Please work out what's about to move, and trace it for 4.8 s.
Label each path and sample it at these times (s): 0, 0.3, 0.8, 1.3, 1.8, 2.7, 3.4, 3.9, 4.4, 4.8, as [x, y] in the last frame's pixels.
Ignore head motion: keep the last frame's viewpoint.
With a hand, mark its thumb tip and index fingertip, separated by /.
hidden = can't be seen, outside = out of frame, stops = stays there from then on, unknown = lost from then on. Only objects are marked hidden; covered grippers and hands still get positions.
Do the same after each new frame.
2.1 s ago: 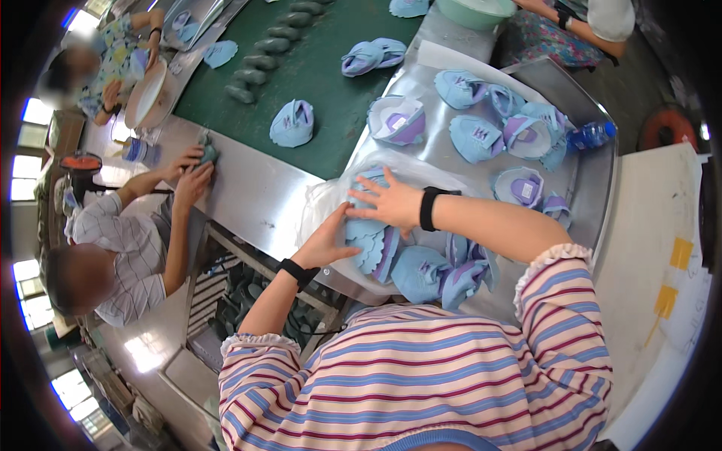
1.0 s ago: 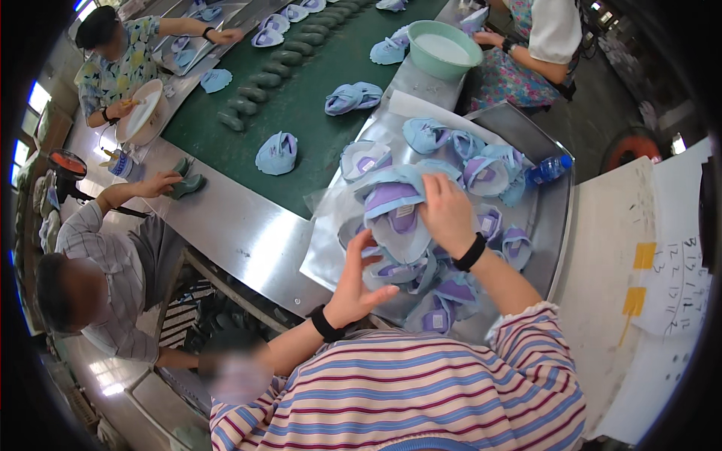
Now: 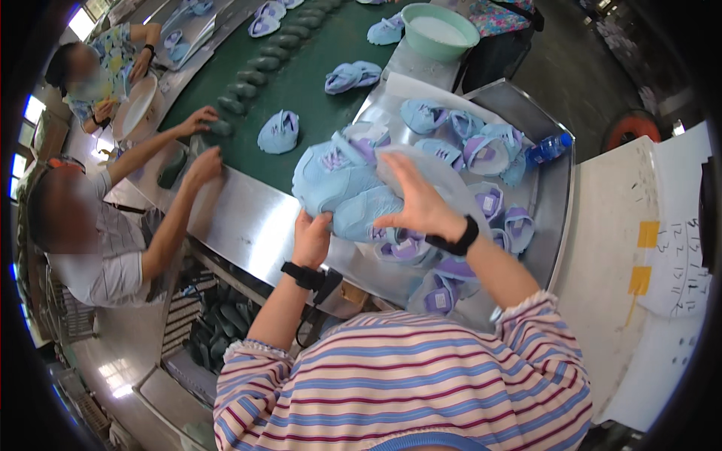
translucent plastic bag: [440, 192] [419, 201] [419, 201] [419, 201] [413, 226] [448, 211] [436, 195] stops
stack of blue shoe uppers: [342, 186] [331, 204] [321, 193] [256, 155] [249, 150] [346, 135] [314, 168] [269, 166] [272, 173] [275, 214]
blue and purple shoe upper: hidden hidden [393, 211] [312, 182] [298, 184] [284, 129] stops
left hand: [330, 213]/[329, 192] [325, 222]/[336, 206] [306, 205]/[316, 194] [257, 170]/[277, 170] [260, 167]/[267, 169] [350, 155]/[374, 162] [294, 202]/[302, 174] [231, 185]/[269, 161] [236, 208]/[261, 165] [217, 201]/[244, 155]
right hand: [379, 222]/[381, 162] [381, 249]/[366, 190] [429, 240]/[418, 211] [436, 268]/[438, 254] [458, 169]/[446, 171] [432, 191]/[423, 205] [404, 213]/[394, 205] [358, 239]/[350, 237] [360, 196]/[353, 192] [345, 219]/[341, 221]

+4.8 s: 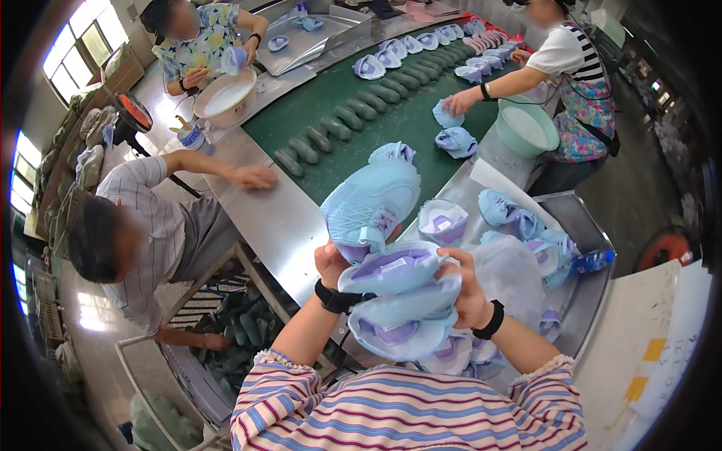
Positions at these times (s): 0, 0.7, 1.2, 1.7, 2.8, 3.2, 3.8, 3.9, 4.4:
stack of blue shoe uppers: [395, 282] [436, 194] [339, 158] [292, 110] stops
blue and purple shoe upper: [370, 209] [366, 204] [375, 198] [386, 191] stops
blue and purple shoe upper: hidden [430, 285] [430, 285] [430, 285] [434, 296] [425, 271] [422, 294] [423, 289] [412, 297]
bunch of blue shoe uppers: hidden hidden hidden hidden [458, 352] [458, 352] [458, 352] [458, 352] [491, 341]
left hand: [327, 243]/[359, 206] [364, 202]/[358, 196] [325, 150]/[328, 145] [341, 132]/[343, 130] [453, 274]/[449, 263] [412, 267]/[416, 245] [415, 322]/[429, 303] [412, 339]/[426, 316] [394, 289]/[401, 281]
right hand: [440, 297]/[437, 299] [479, 194]/[465, 189] [422, 184]/[417, 169] [480, 314]/[474, 312] [473, 297]/[483, 264] [448, 301]/[450, 280] [481, 326]/[459, 315] [482, 332]/[456, 323] [486, 320]/[485, 298]

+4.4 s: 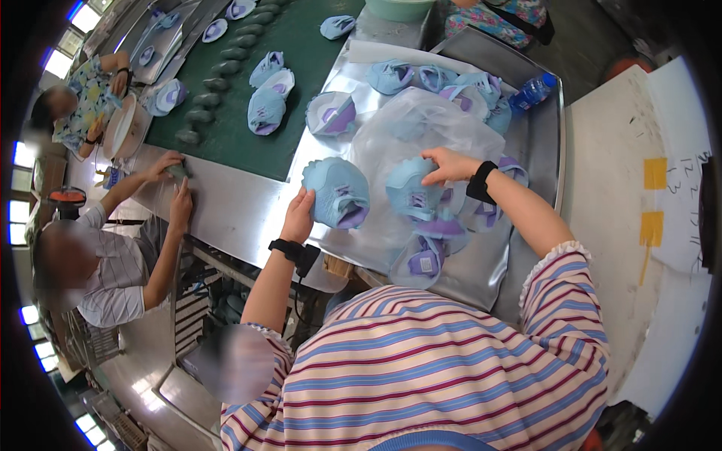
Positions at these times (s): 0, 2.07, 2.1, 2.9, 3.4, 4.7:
blue and purple shoe upper: [336, 192] [210, 219] [217, 222] [357, 139] [319, 164] [145, 132]
bunch of blue shoe uppers: [415, 192] [409, 244] [408, 246] [432, 174] [375, 211] [152, 90]
left hand: [311, 191]/[318, 182] [215, 216]/[203, 215] [218, 221]/[207, 220] [351, 140]/[353, 130] [335, 198]/[326, 161] [150, 125]/[141, 128]
right hand: [424, 183]/[416, 163] [419, 254]/[406, 224] [419, 248]/[408, 220] [409, 172]/[374, 193] [372, 188]/[357, 214] [381, 179]/[374, 165]

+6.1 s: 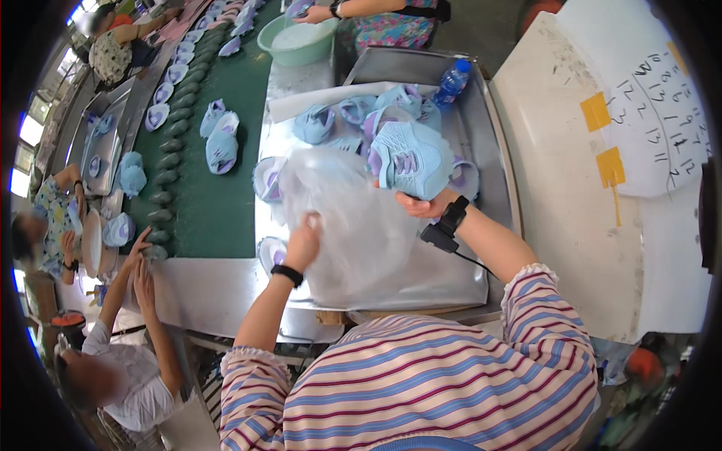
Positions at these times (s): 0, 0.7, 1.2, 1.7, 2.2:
translucent plastic bag: [350, 225] [363, 252] [358, 257] [444, 263] [462, 275]
blue and purple shoe upper: [411, 159] [289, 184] [112, 228] [143, 263] [143, 263]
blue and purple shoe upper: [272, 255] [272, 255] [272, 255] [287, 265] [259, 214]
left hand: [319, 246]/[320, 228] [277, 200]/[270, 192] [134, 214]/[133, 220] [299, 271]/[286, 237] [252, 202]/[252, 199]
right hand: [399, 172]/[376, 188] [359, 217]/[356, 207] [402, 265]/[397, 263] [508, 281]/[497, 280] [509, 320]/[508, 308]

